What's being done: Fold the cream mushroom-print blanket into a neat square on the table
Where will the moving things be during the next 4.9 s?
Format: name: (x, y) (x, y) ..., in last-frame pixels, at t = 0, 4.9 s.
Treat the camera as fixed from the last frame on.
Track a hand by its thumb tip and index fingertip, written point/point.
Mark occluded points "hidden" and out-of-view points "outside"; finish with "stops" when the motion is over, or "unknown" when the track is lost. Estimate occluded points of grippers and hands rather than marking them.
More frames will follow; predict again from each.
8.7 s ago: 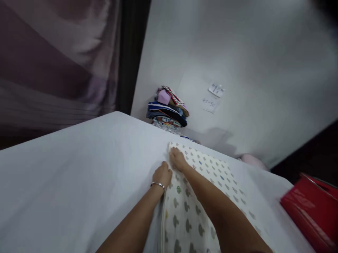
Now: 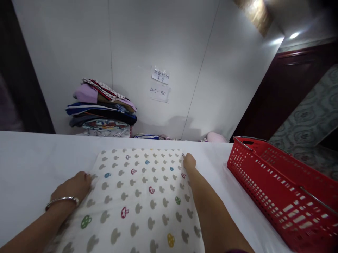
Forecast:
cream mushroom-print blanket: (138, 193) outside
left hand: (91, 175)/(87, 180) outside

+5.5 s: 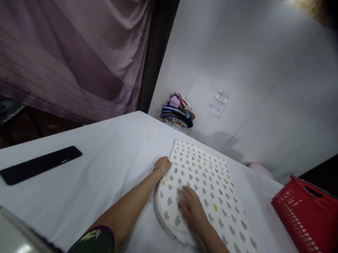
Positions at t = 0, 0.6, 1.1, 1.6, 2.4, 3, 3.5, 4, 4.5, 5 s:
left hand: (170, 163)/(169, 164) (171, 161)/(170, 163) (168, 164)/(168, 164) (169, 164)/(168, 164) (169, 164)/(168, 164) (162, 181)/(158, 187) (164, 201)/(162, 205) (166, 202)/(162, 206) (159, 206)/(162, 207) (159, 207)/(160, 207)
right hand: (183, 203)/(180, 193) (178, 203)/(176, 192) (178, 203)/(176, 192) (175, 175)/(178, 164) (166, 212)/(166, 193) (165, 216)/(163, 208) (165, 220)/(161, 208) (167, 213)/(163, 217) (168, 215)/(165, 213) (162, 219)/(158, 217)

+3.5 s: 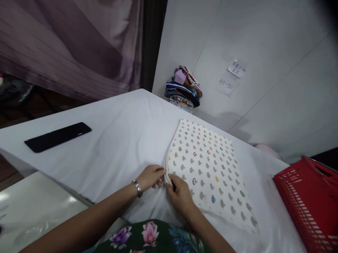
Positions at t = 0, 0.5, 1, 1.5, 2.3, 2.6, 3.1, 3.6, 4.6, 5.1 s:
cream mushroom-print blanket: (206, 164) (206, 164) (206, 165) (205, 164) (206, 163) (205, 163) (204, 161) (203, 158) (198, 160) (198, 160)
left hand: (167, 171)/(166, 174) (170, 172)/(166, 175) (164, 175)/(166, 176) (163, 176)/(164, 176) (162, 173)/(161, 176) (162, 172)/(161, 176) (161, 172)/(160, 176) (162, 173)/(160, 177) (171, 146)/(170, 146) (174, 146)/(172, 150)
right hand: (169, 185)/(165, 176) (170, 181)/(167, 183) (172, 182)/(169, 180) (166, 185)/(162, 183) (171, 205)/(165, 199) (180, 186)/(173, 183) (173, 150)/(175, 143) (178, 143)/(175, 138) (178, 135)/(175, 136) (179, 134)/(176, 135)

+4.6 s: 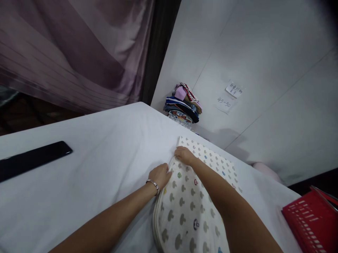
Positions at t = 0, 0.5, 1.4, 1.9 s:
cream mushroom-print blanket: (201, 191) (201, 191) (203, 181) (201, 176)
right hand: (178, 156)/(174, 157) (179, 155)/(175, 157) (176, 151)/(176, 144) (175, 143)/(178, 139)

